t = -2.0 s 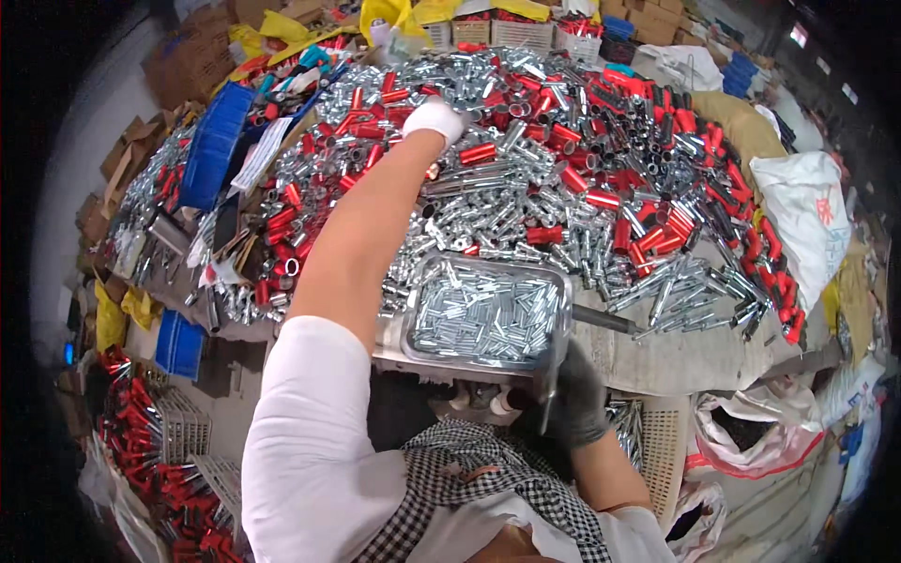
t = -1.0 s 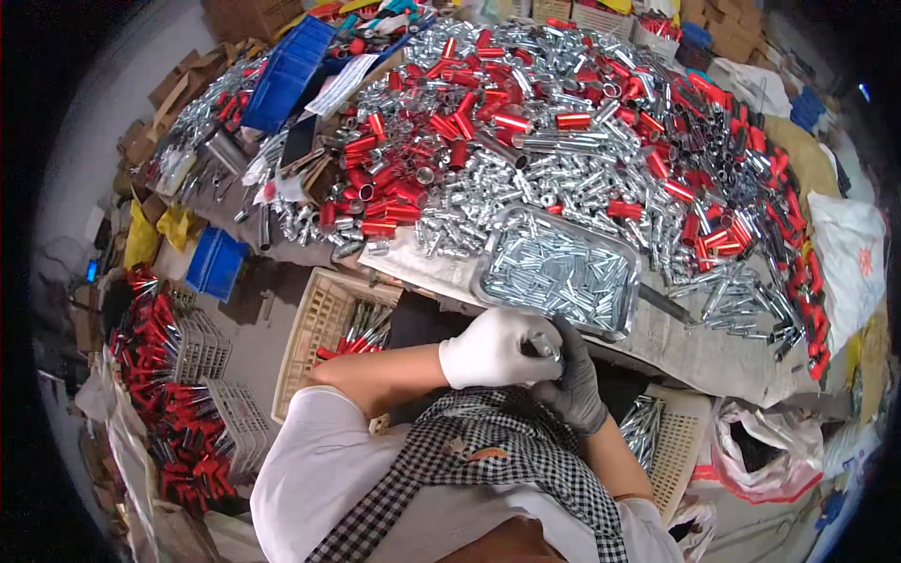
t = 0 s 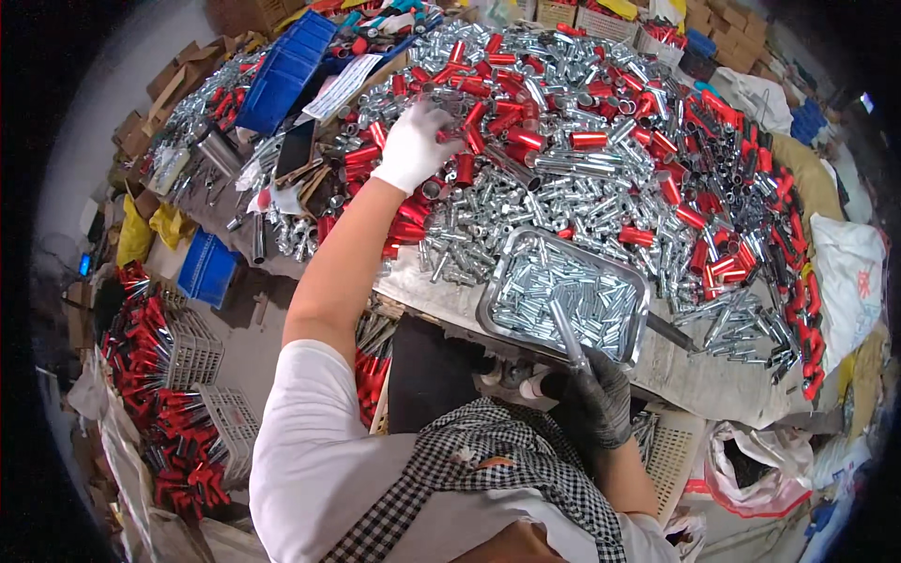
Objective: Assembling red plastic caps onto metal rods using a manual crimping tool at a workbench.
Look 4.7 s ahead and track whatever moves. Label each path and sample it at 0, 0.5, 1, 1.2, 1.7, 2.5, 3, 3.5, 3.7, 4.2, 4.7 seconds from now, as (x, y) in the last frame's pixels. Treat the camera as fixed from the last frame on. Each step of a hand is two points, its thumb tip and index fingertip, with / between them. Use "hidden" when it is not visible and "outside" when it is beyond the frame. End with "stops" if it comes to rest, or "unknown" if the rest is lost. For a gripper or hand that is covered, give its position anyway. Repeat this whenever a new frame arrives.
long steel rod: (574, 346) (583, 349) (577, 349) (572, 351) (586, 352) (590, 356) (580, 373) (566, 367) (591, 362) (591, 367) (598, 377)
wide steel tube: (512, 167) (512, 167) (512, 167) (512, 167) (512, 167) (512, 167) (512, 167) (512, 167) (512, 167) (523, 181) (535, 198)
left hand: (461, 143)/(447, 123) (490, 141)/(480, 133) (504, 156)/(510, 141) (517, 153)/(515, 140) (463, 113)/(465, 80) (511, 99)/(496, 97) (526, 353)/(545, 329) (534, 371)/(569, 339) (502, 171)/(514, 160) (495, 174)/(513, 161) (507, 206)/(514, 190)
right hand: (582, 377)/(571, 353) (589, 380)/(576, 358) (580, 374)/(575, 355) (577, 377)/(574, 356) (589, 376)/(584, 356) (587, 383)/(596, 357) (580, 396)/(593, 371) (561, 387)/(577, 358) (586, 381)/(600, 363) (584, 387)/(596, 365) (589, 398)/(606, 377)

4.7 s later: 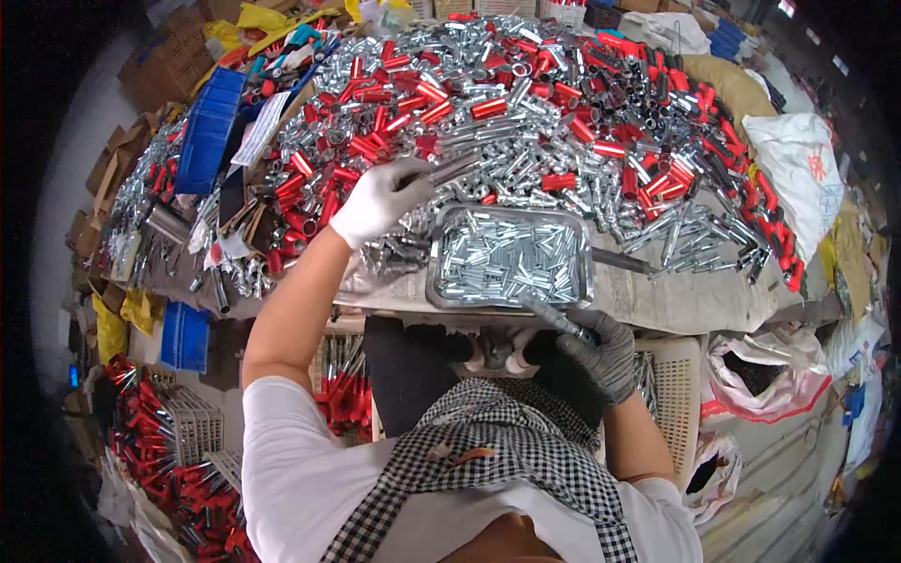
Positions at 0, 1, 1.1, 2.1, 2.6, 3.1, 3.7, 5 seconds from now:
long steel rod: (560, 321) (559, 331) (561, 328) (530, 370) (572, 344) (554, 355) (541, 378) (531, 373)
wide steel tube: (448, 172) (469, 265) (477, 270) (507, 363) (549, 325) (542, 343) (524, 368) (506, 363)
left hand: (425, 187)/(430, 172) (474, 295)/(483, 263) (479, 310)/(488, 278) (507, 323)/(503, 355) (519, 267)/(539, 259) (523, 323)/(528, 323) (508, 341)/(514, 342) (500, 378)/(504, 346)
right hand: (558, 343)/(569, 319) (558, 354)/(568, 329) (562, 351)/(572, 327) (504, 394)/(515, 331) (554, 354)/(559, 326) (533, 368)/(538, 332) (522, 388)/(535, 349) (539, 388)/(526, 351)

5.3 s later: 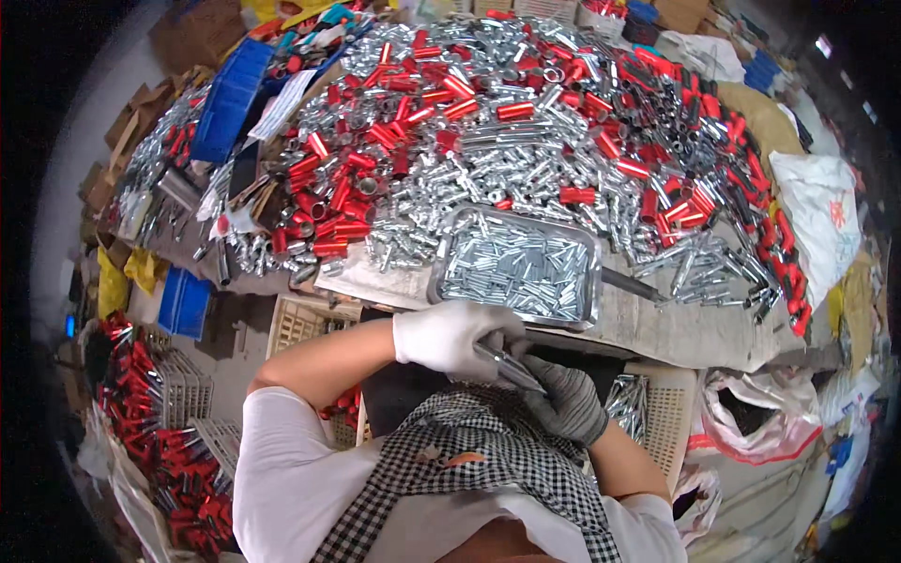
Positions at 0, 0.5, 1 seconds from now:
long steel rod: (529, 383) (566, 356) (568, 359)
wide steel tube: (504, 363) (541, 317) (549, 317)
red cylindrical cap: (577, 196) (569, 155) (570, 159)
left hand: (489, 370)/(512, 337) (582, 187)/(588, 174) (557, 175)/(542, 159)
right hand: (532, 393)/(523, 363) (560, 372)/(567, 336) (562, 373)/(558, 350)

